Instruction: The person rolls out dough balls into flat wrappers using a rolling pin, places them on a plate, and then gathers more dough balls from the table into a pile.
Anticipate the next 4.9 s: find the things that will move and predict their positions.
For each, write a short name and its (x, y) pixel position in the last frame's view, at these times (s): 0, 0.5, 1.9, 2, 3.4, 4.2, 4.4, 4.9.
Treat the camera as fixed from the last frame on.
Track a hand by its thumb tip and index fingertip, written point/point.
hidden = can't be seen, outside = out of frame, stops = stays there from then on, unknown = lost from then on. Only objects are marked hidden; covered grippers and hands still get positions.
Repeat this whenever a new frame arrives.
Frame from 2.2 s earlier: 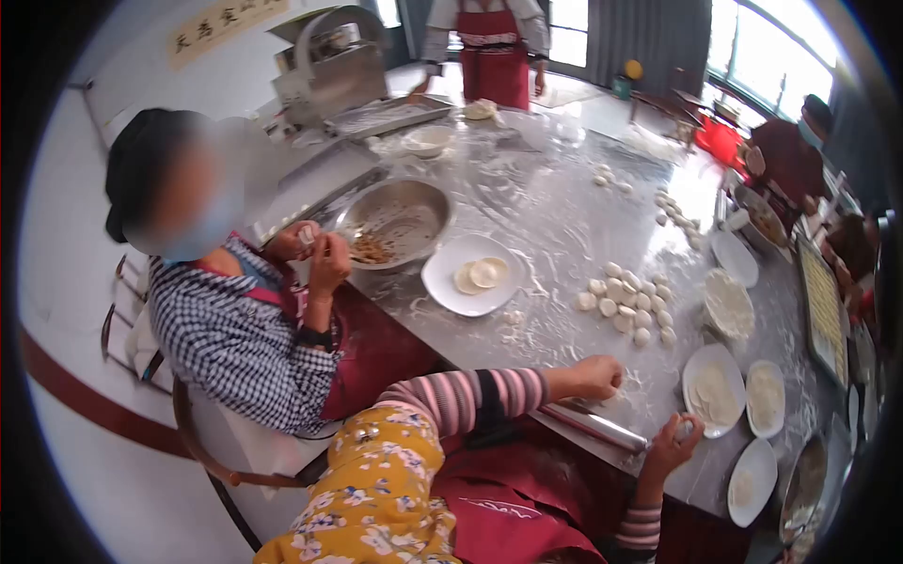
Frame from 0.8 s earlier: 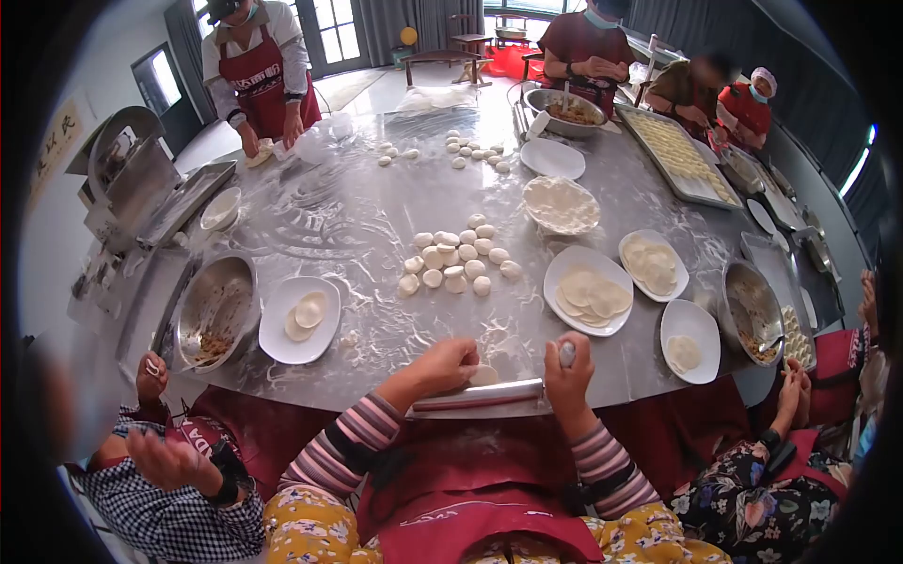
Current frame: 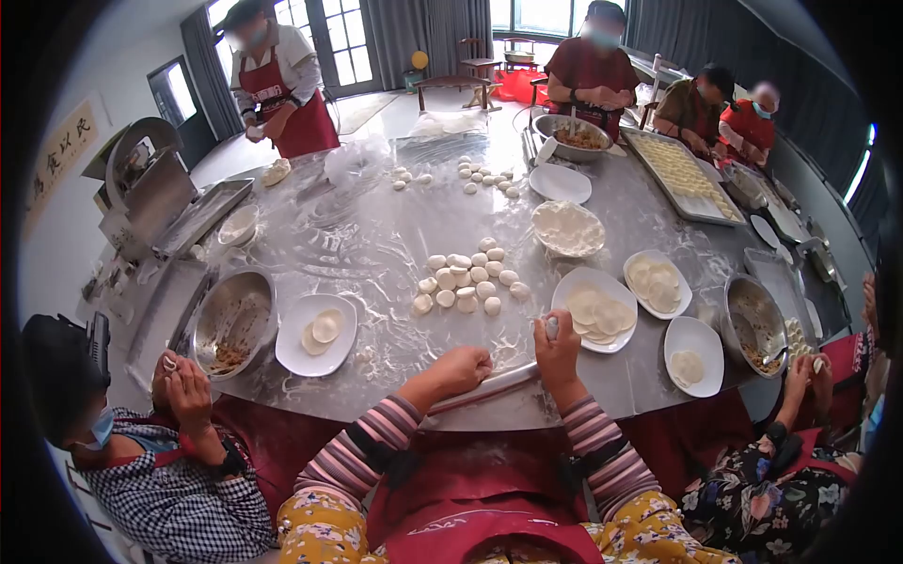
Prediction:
metal rolling pin with handle: (488, 386) (488, 386) (488, 414) (490, 413) (497, 415) (498, 412) (499, 414) (505, 409)
left hand: (486, 373)/(482, 369) (488, 372)/(486, 370) (454, 358)/(449, 342) (424, 347)/(411, 330) (473, 386)/(463, 372) (486, 378)/(478, 368) (491, 390)/(486, 378) (479, 363)/(474, 357)
right hand: (538, 322)/(551, 315) (540, 321)/(552, 316) (562, 372)/(565, 367) (563, 368)/(571, 367) (559, 369)/(576, 362) (561, 365)/(575, 360) (563, 366)/(575, 362) (569, 364)/(584, 341)

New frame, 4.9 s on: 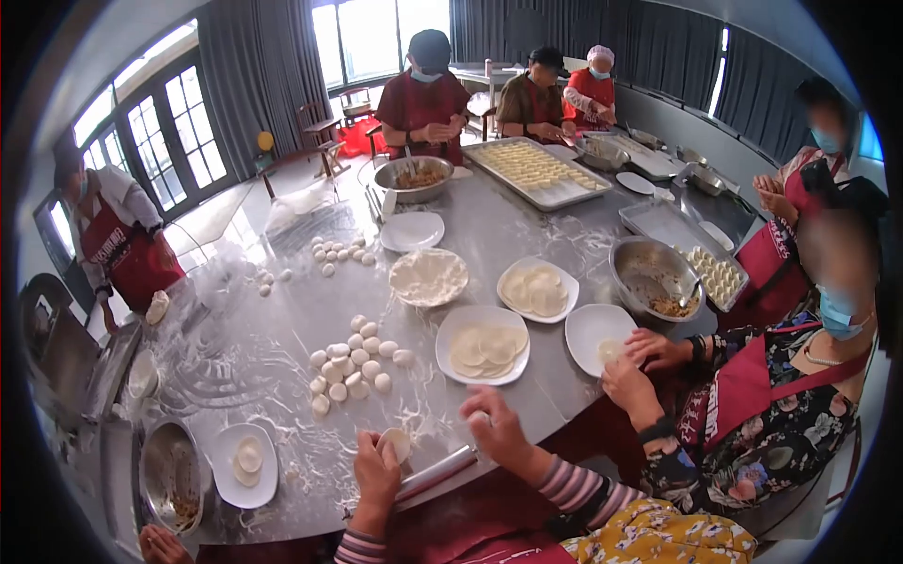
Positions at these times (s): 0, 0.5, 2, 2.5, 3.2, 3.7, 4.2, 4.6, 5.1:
right hand: (466, 419)/(473, 390) (461, 247)/(457, 211) (459, 415)/(467, 415) (459, 415)/(466, 414) (509, 282)/(519, 242) (484, 405)/(468, 404) (648, 320)/(669, 312) (507, 412)/(502, 392) (453, 422)/(458, 426)

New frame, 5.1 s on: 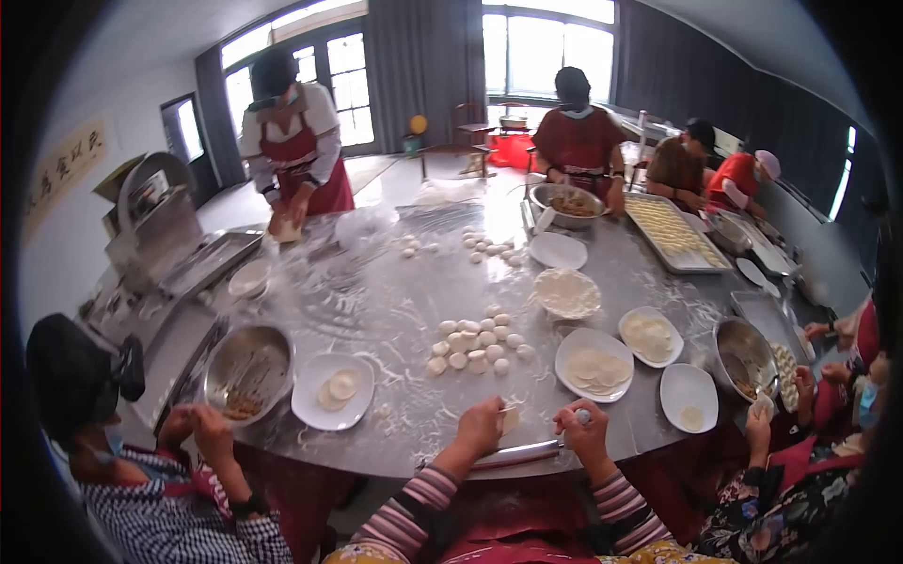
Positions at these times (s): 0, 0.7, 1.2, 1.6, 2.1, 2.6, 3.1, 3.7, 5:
metal rolling pin with handle: (516, 454) (509, 449) (507, 460) (506, 444) (501, 431) (514, 454) (504, 458) (502, 456) (531, 454)
flat round dough wrapper: (508, 419) (500, 432) (504, 439) (505, 433) (495, 425) (513, 432) (428, 396) (345, 392) (345, 392)
left hand: (503, 412)/(499, 410) (494, 424)/(493, 420) (499, 426)/(498, 425) (504, 423)/(502, 422) (493, 417)/(492, 417) (500, 426)/(495, 418) (401, 386)/(395, 385) (391, 423)/(390, 407) (599, 371)/(626, 359)
right hand: (562, 411)/(563, 417) (557, 396)/(568, 398) (565, 414)/(576, 416) (553, 389)/(566, 390) (543, 369)/(556, 368) (570, 409)/(579, 409) (575, 404)/(583, 406) (572, 403)/(577, 400) (564, 416)/(576, 410)

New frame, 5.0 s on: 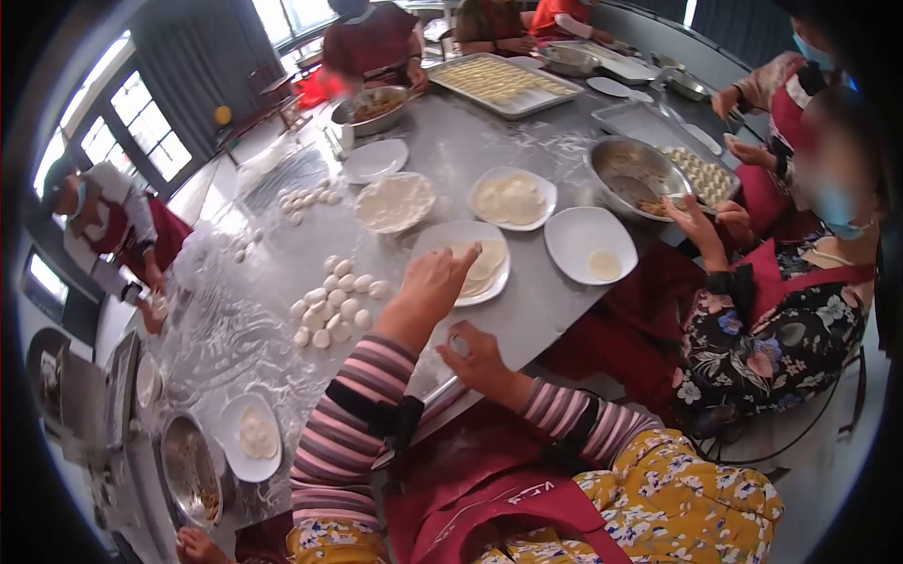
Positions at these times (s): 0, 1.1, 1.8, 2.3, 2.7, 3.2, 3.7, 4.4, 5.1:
metal rolling pin with handle: (435, 403) (414, 421) (427, 411) (416, 417) (408, 403) (404, 400) (402, 396) (416, 419) (408, 414)
left hand: (454, 279)/(480, 249) (395, 391)/(392, 387) (404, 391)/(402, 389) (405, 389)/(399, 387) (403, 389)/(400, 387) (402, 383)/(398, 383) (398, 380)/(395, 380) (400, 392)/(397, 389) (393, 390)/(393, 383)
right hand: (440, 350)/(450, 337) (442, 350)/(449, 343) (449, 339)/(457, 332) (437, 339)/(447, 332) (419, 322)/(428, 313) (414, 317)/(421, 309) (407, 316)/(416, 305) (443, 342)/(452, 333) (432, 332)/(441, 324)

